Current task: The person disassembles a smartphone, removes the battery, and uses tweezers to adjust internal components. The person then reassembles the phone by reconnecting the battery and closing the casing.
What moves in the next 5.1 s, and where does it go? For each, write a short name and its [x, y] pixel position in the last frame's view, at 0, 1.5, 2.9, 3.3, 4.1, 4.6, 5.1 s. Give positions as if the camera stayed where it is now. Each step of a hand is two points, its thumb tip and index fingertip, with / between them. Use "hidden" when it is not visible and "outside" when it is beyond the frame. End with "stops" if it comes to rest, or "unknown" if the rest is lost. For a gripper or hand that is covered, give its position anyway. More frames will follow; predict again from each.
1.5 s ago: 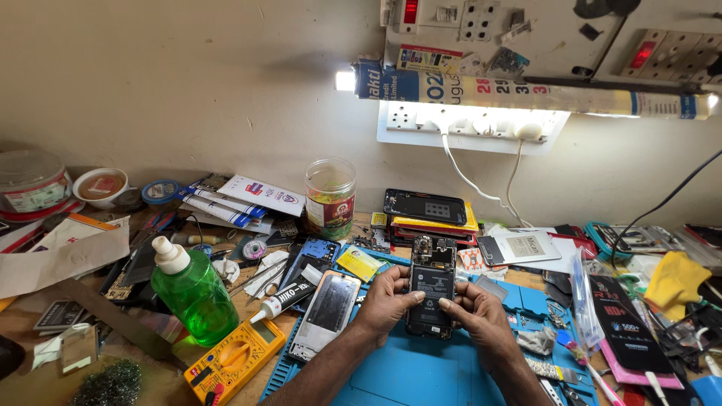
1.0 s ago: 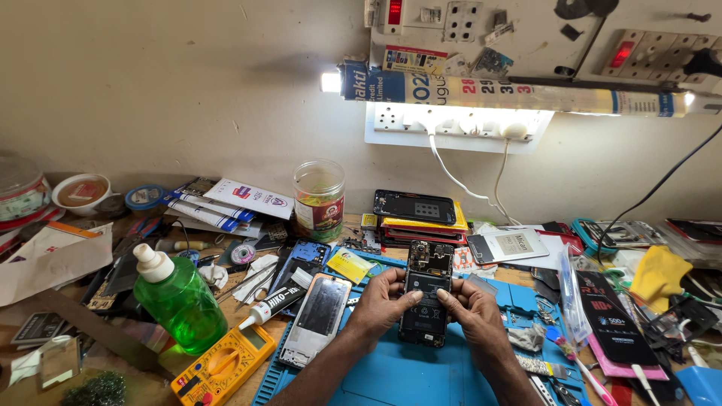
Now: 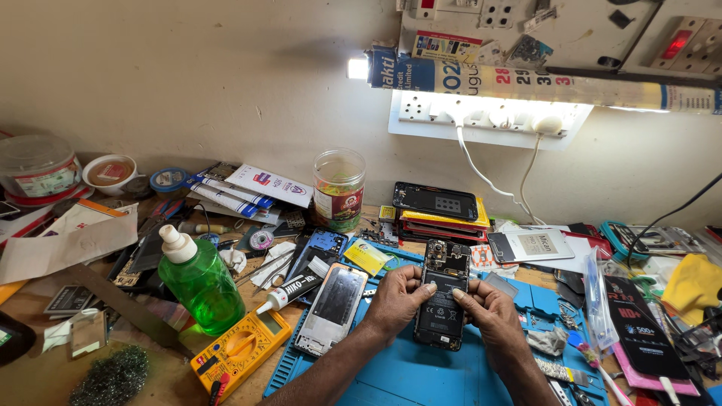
left hand: [433, 286]/[433, 286] [434, 295]/[433, 286] [438, 305]/[438, 295] [440, 293]/[439, 284] [437, 288]/[436, 282] [443, 294]/[446, 290] [445, 298]/[446, 293]
right hand: [456, 295]/[452, 292] [448, 301]/[447, 292] [447, 310]/[444, 296] [444, 309]/[439, 295] [439, 307]/[434, 295] [470, 288]/[457, 284] [464, 289]/[457, 290]

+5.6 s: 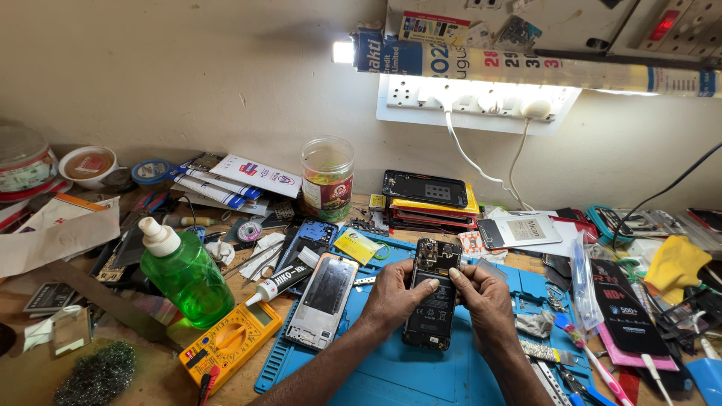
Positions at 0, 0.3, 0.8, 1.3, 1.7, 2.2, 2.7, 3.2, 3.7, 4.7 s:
opened black smartphone with exposed battery: [432, 294] [433, 295] [431, 288] [432, 272] [421, 261] [480, 294] outside outside outside outside
left hand: [437, 283]/[438, 280] [437, 284]/[438, 281] [432, 275]/[434, 271] [428, 281]/[429, 277] [424, 264]/[423, 252] [493, 317]/[477, 278] outside/[555, 383] outside outside outside
right hand: [452, 275]/[446, 277] [454, 273]/[447, 277] [462, 267]/[450, 277] [447, 286]/[441, 279] [578, 284]/[577, 261] outside outside outside outside outside

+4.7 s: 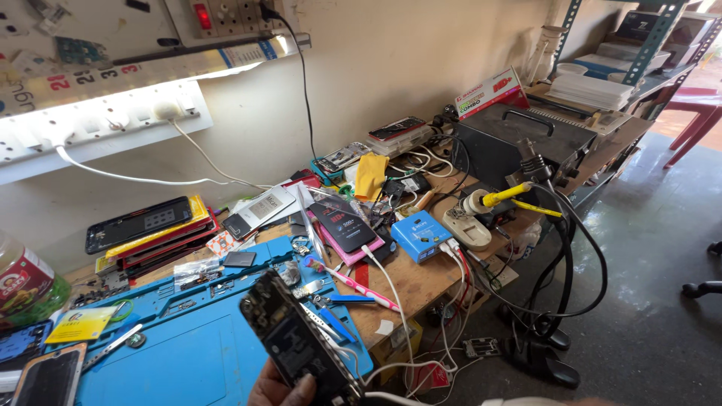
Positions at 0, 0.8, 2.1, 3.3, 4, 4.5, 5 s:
opened black smartphone with exposed battery: [297, 338] [220, 352] [210, 350] [205, 349] [209, 347] [213, 347] [220, 344]
white multi-head charging cable: [406, 389] hidden [325, 358] [307, 376] [322, 378] [332, 377] [324, 389]
left hand: [314, 378]/[303, 339] [243, 367]/[215, 331] [239, 371]/[212, 338] [230, 367]/[210, 341] [236, 371]/[212, 339] [243, 375]/[219, 337] [231, 368]/[225, 336]

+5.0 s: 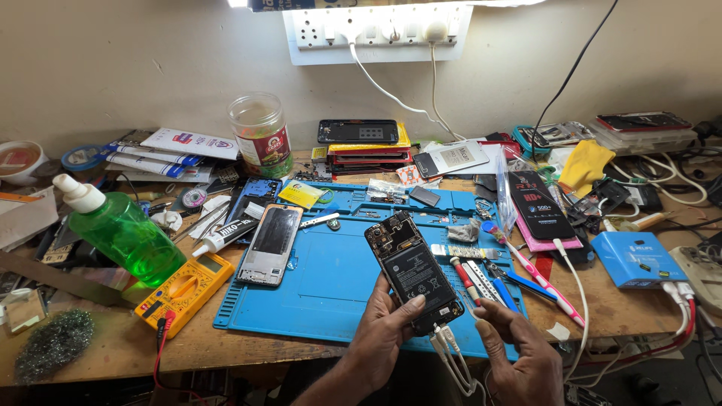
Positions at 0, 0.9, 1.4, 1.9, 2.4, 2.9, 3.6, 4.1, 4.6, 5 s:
opened black smartphone with exposed battery: [413, 273] [472, 291] [451, 290] [474, 291] [431, 294] [436, 282] [428, 285] [436, 285] stops
white multi-head charging cable: [455, 364] [461, 363] [592, 388] stops
left hand: [421, 298]/[414, 268] [452, 315]/[432, 263] [433, 306]/[429, 293] [442, 312]/[439, 290] [417, 308]/[417, 289] [419, 296]/[417, 279] [404, 302]/[407, 284] unknown
right hand: [479, 324]/[484, 305] [481, 323]/[480, 302] [472, 333]/[471, 317] [485, 324]/[492, 312] [482, 336]/[489, 309] [476, 321]/[469, 311] [473, 319]/[466, 319] [458, 324]/[454, 320] [474, 321]/[467, 318] [475, 321]/[465, 315]

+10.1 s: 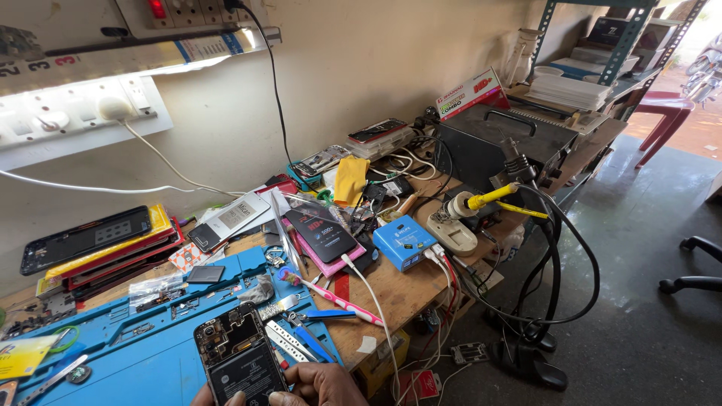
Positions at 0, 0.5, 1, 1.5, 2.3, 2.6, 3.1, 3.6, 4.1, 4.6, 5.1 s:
opened black smartphone with exposed battery: [240, 363] [237, 367] [241, 364] [239, 363] [192, 372] [193, 371] [109, 400] [171, 403] outside outside outside
white multi-head charging cable: [423, 367] [423, 367] [423, 367] [423, 367] outside outside hidden hidden hidden hidden hidden
left hand: [239, 385]/[235, 360] [236, 387]/[232, 361] [236, 390]/[235, 366] [233, 389]/[233, 365] [197, 385]/[189, 370] [191, 380]/[195, 367] outside/[113, 391] outside/[154, 396] outside/[123, 399] outside/[144, 391] outside/[143, 399]
right hand: [279, 394]/[278, 390] [277, 396]/[275, 393] [276, 393]/[276, 391] [275, 394]/[275, 389] outside/[265, 403] outside [253, 390]/[259, 368] [224, 397]/[225, 359] [146, 394]/[122, 372] [149, 396]/[120, 372] [166, 378]/[144, 353]

